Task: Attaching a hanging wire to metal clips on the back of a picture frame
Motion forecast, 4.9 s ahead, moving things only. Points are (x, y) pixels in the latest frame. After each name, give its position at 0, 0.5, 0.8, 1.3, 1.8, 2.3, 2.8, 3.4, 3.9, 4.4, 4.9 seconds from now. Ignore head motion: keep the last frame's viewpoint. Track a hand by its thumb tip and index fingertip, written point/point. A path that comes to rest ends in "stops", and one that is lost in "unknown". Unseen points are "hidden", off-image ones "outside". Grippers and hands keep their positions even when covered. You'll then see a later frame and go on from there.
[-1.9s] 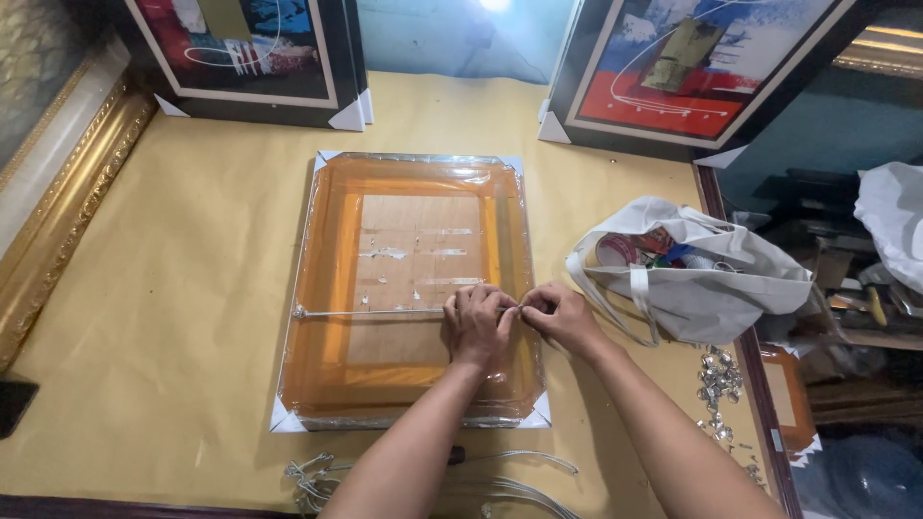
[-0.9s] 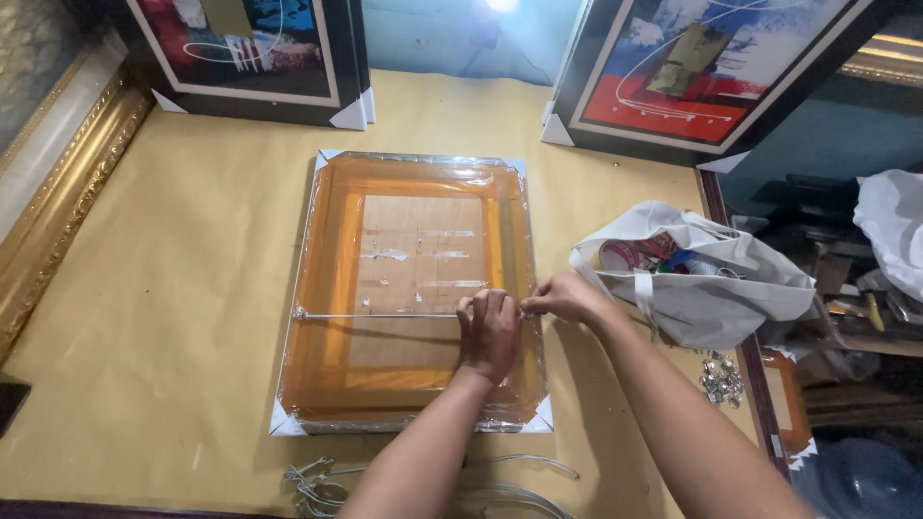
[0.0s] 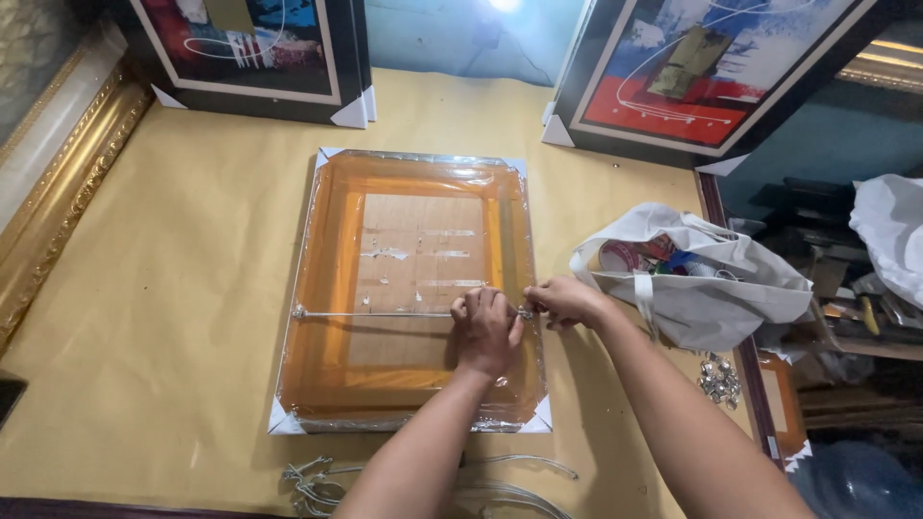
right hand: (523, 299)/(533, 313) (525, 314)/(523, 312) (526, 310)/(527, 313) (521, 312)/(521, 311) (526, 312)/(528, 311) (525, 315)/(528, 320) (523, 305)/(525, 310) (530, 321)/(528, 307) (530, 317)/(533, 286) (528, 320)/(528, 292) (530, 310)/(532, 296)

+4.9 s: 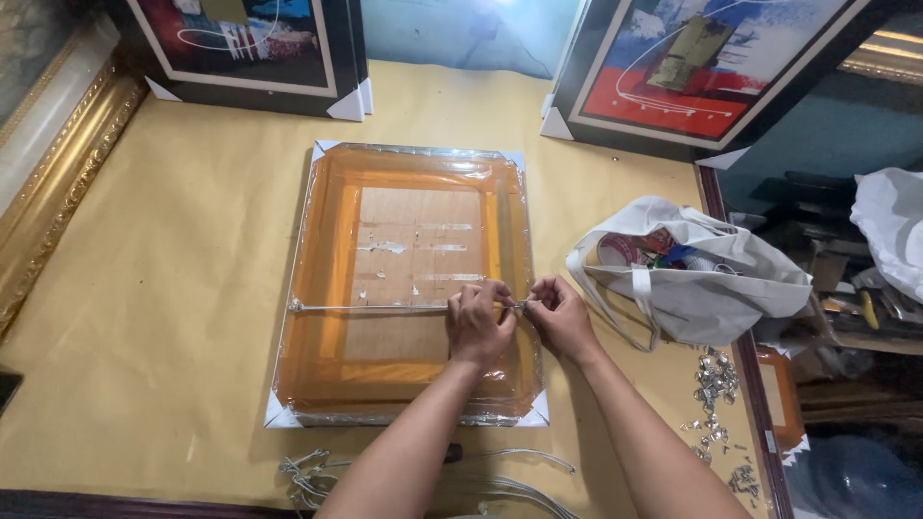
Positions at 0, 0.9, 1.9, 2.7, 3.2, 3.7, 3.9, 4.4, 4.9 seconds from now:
left hand: (512, 315)/(506, 300) (508, 317)/(506, 304) (507, 317)/(505, 307) (509, 317)/(506, 307) (509, 318)/(508, 311) (509, 313)/(508, 309) (510, 316)/(509, 308) (513, 313)/(512, 298) (528, 318)/(528, 310)
right hand: (528, 304)/(531, 290) (524, 302)/(525, 307) (518, 309)/(524, 307) (522, 301)/(522, 307) (516, 305)/(523, 309) (523, 308)/(523, 303) (523, 295)/(526, 302) (525, 314)/(521, 313) (534, 308)/(529, 298)

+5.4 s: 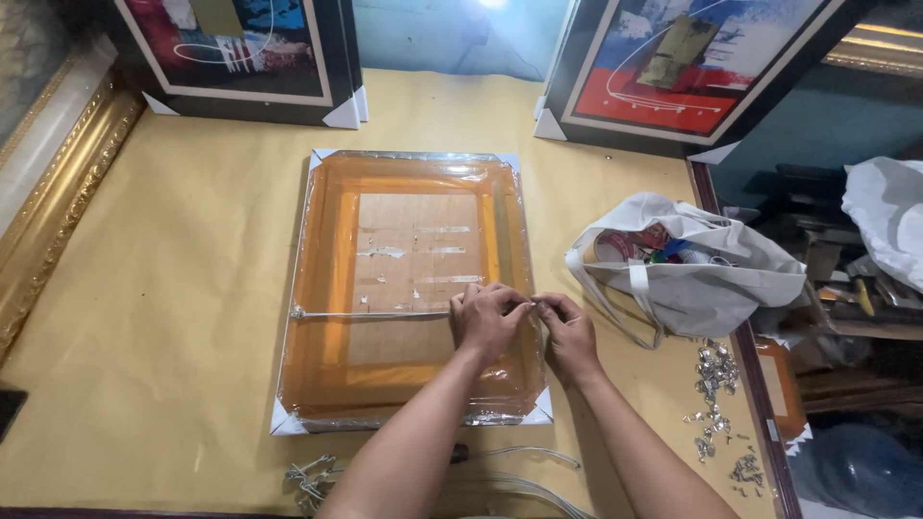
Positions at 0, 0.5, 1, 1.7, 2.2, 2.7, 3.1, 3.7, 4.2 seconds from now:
left hand: (527, 308)/(527, 306) (520, 296)/(519, 296) (529, 305)/(526, 302) (503, 304)/(503, 291) (493, 317)/(491, 308) (496, 316)/(494, 303) (506, 317)/(502, 310) (508, 309)/(505, 311) (509, 306)/(501, 302)
right hand: (537, 302)/(534, 293) (528, 311)/(524, 306) (524, 286)/(522, 283) (519, 303)/(527, 292) (517, 304)/(512, 305) (520, 316)/(514, 323) (518, 308)/(517, 314) (518, 316)/(502, 288) (517, 310)/(516, 280)

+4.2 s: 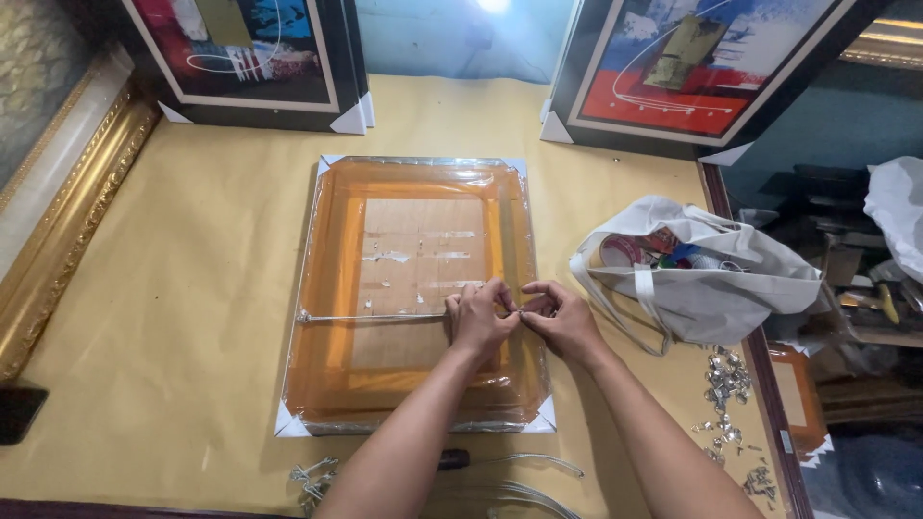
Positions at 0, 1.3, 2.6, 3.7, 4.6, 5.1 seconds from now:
right hand: (524, 318)/(523, 288) (528, 308)/(534, 300) (519, 313)/(529, 320) (522, 305)/(535, 297) (529, 306)/(544, 295) (520, 311)/(526, 316)

